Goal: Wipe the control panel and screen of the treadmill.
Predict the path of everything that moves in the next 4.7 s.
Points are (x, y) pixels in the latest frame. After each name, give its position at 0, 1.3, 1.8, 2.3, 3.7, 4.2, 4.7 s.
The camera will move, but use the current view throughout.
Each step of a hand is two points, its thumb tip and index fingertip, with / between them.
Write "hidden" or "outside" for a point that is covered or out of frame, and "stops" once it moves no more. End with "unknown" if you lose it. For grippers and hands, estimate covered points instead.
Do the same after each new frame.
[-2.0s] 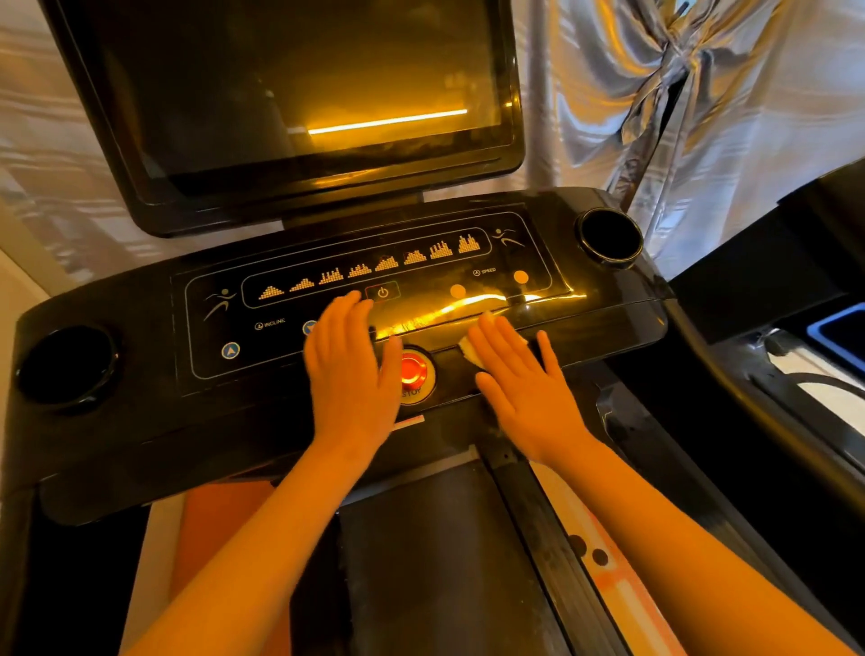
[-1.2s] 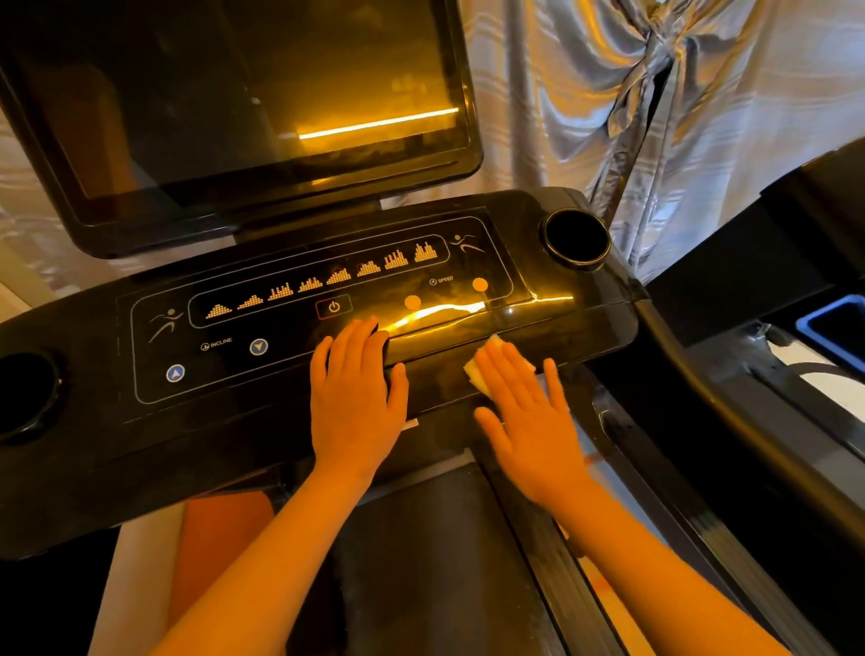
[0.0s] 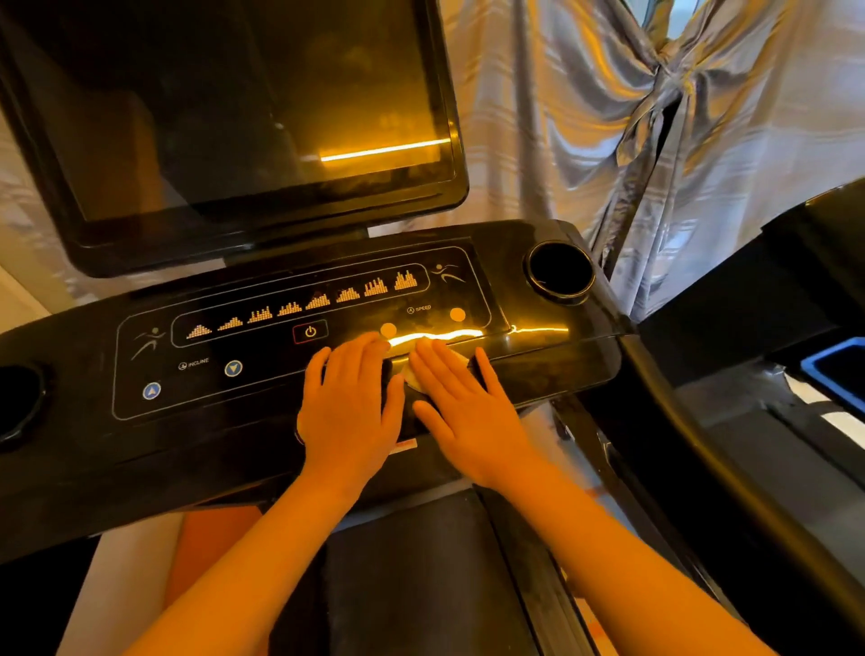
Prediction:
small folded white wipe: (422, 371) (415, 317) (479, 277) (493, 252) (468, 240) (509, 239) (504, 266)
left hand: (394, 370)/(381, 343) (398, 346)/(375, 318) (403, 343)/(379, 316) (404, 341)/(384, 318) (399, 295)/(383, 274) (450, 298)/(428, 275) (445, 295)/(427, 274)
right hand: (413, 400)/(414, 350) (416, 338)/(410, 296) (470, 298)/(467, 259) (489, 266)/(498, 231) (462, 262)/(458, 224) (486, 264)/(501, 224) (490, 293)/(497, 251)

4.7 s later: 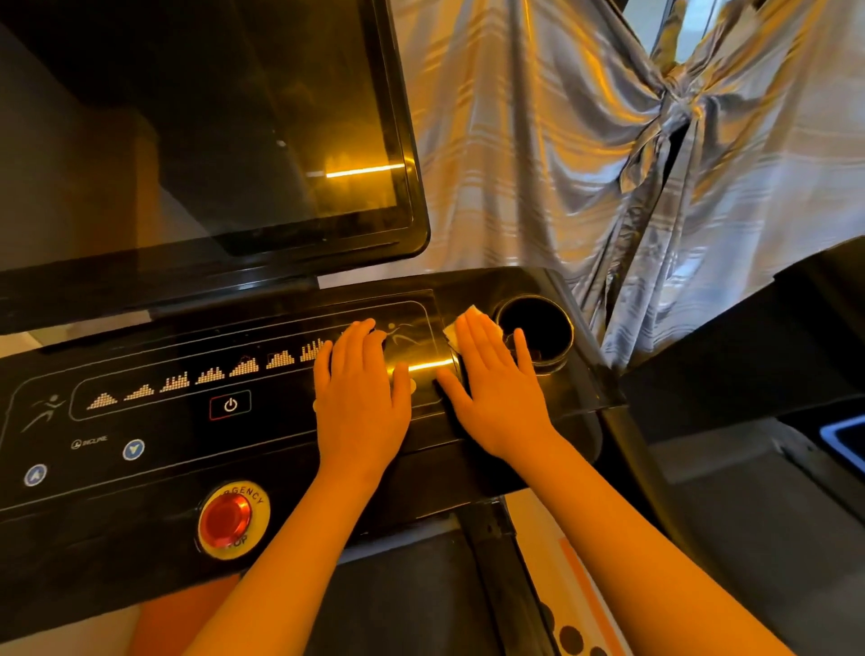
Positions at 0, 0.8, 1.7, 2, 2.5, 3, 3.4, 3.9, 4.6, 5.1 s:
small folded white wipe: (464, 331) (498, 403) (546, 396) (521, 434) (440, 477) (585, 420) (553, 383) hidden hidden (555, 291)
left hand: (396, 362)/(378, 335) (405, 363)/(380, 337) (403, 365)/(380, 337) (400, 365)/(379, 334) (403, 366)/(383, 335) (402, 365)/(382, 335) (495, 358)/(483, 310) (539, 346)/(517, 278) (553, 357)/(500, 278) (549, 357)/(495, 300)
right hand: (442, 367)/(459, 310) (468, 448)/(483, 379) (508, 432)/(532, 373) (504, 483)/(522, 416) (422, 533)/(434, 461) (561, 449)/(589, 398) (528, 409)/(564, 359) (544, 369)/(574, 327) (556, 340)/(558, 298) (567, 310)/(548, 281)

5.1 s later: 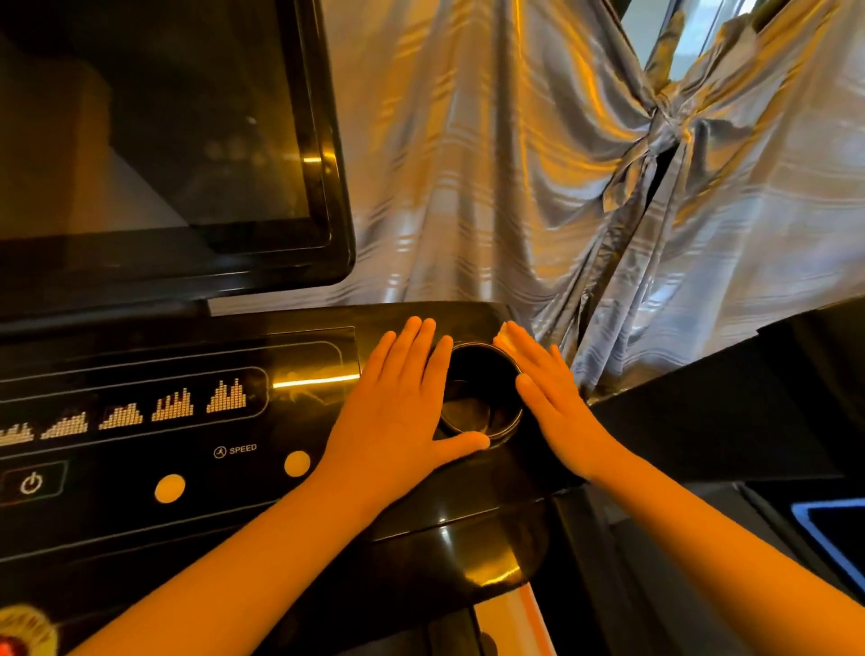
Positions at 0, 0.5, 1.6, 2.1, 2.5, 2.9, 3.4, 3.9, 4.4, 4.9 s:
small folded white wipe: (506, 341) (507, 335) (476, 317) (432, 314) (392, 312) (533, 327) (530, 313) (518, 335) (537, 351) (527, 318)
left hand: (490, 426)/(436, 341) (489, 421)/(384, 343) (492, 421)/(379, 331) unknown
right hand: (517, 369)/(499, 326) (539, 377)/(505, 336) (501, 345)/(467, 315) unknown

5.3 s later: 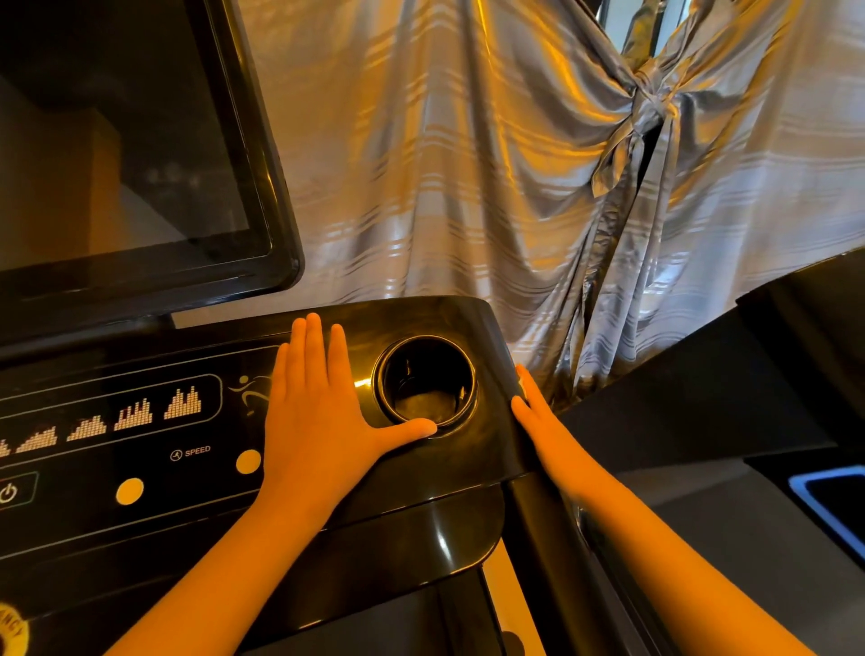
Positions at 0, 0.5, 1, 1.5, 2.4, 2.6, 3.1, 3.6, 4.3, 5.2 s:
small folded white wipe: (506, 362) (535, 451) (504, 406) (486, 347) (504, 398) (475, 430) (474, 533) (465, 504) (397, 427) (447, 357)
left hand: (436, 420)/(332, 315) (439, 419)/(337, 319) (441, 420)/(337, 320) (436, 418)/(336, 317) (437, 420)/(335, 314) (436, 421)/(335, 315) (435, 423)/(336, 321) (434, 421)/(342, 325) (356, 414)/(330, 325) (336, 412)/(323, 329)
right hand: (508, 391)/(519, 358) (518, 482)/(539, 414) (485, 439)/(510, 371) (465, 393)/(469, 336) (483, 429)/(510, 371) (436, 481)/(478, 400) (428, 580)/(492, 495) (439, 528)/(484, 464) (419, 456)/(390, 404) (466, 373)/(435, 322)

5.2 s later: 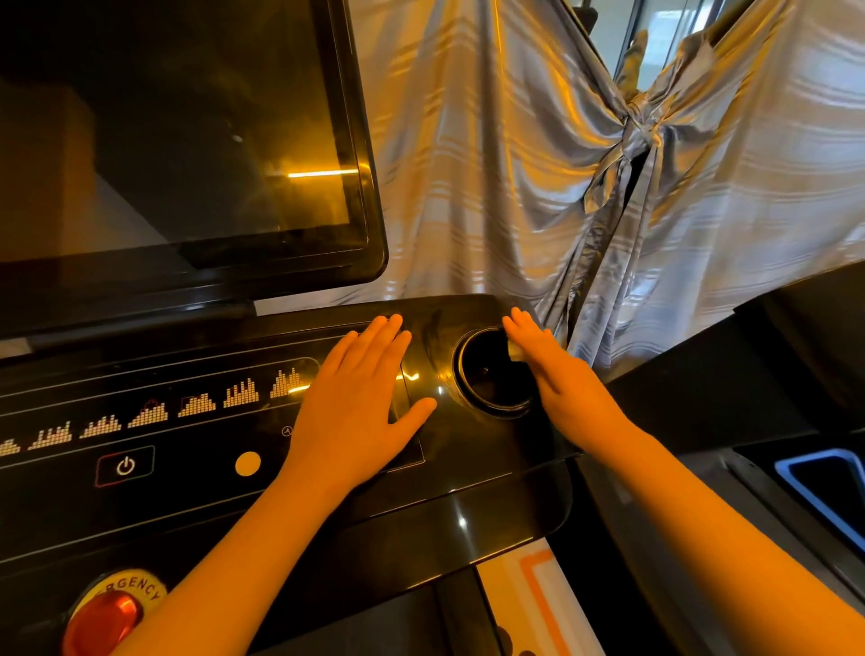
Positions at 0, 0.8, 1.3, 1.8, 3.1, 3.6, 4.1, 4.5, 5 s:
small folded white wipe: (515, 348) (472, 321) (461, 379) (219, 591) outside outside outside outside outside
left hand: (437, 391)/(409, 319) (432, 393)/(406, 321) (423, 392)/(401, 328) outside/(62, 561) outside outside outside outside outside
right hand: (531, 363)/(506, 316) (496, 328)/(465, 283) (459, 427)/(430, 371) (241, 573)/(235, 525) outside outside outside outside outside

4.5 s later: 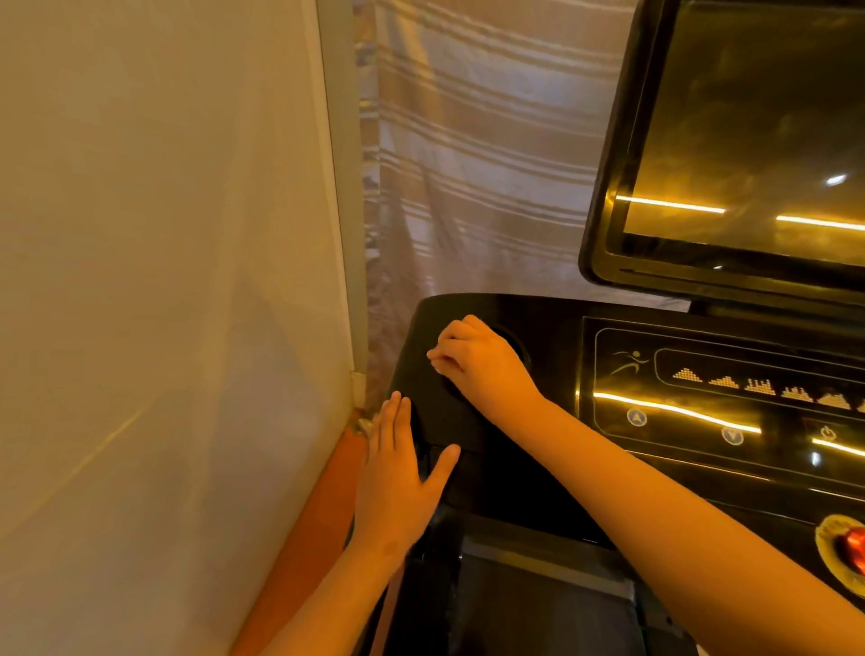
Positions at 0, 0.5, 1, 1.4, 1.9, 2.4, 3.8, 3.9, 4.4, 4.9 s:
small folded white wipe: (483, 368) (503, 338) (435, 380) (500, 330) (503, 404) (497, 500) (418, 481) (421, 473) (437, 464) (431, 464)
left hand: (451, 446)/(401, 391) (451, 445)/(401, 391) (454, 444)/(403, 392) (450, 445)/(401, 392) (428, 444)/(405, 406) (485, 527)/(483, 508) (407, 481)/(412, 499) (421, 479)/(421, 479) (442, 484)/(428, 448) (434, 479)/(417, 443)
right hand: (435, 361)/(436, 360) (503, 326)/(495, 317) (441, 388)/(434, 381) (504, 309)/(497, 310) (508, 402)/(504, 395) (500, 525)/(493, 508) (514, 494)/(508, 461) (514, 494)/(509, 462) (516, 500)/(510, 470) (519, 502)/(512, 472)

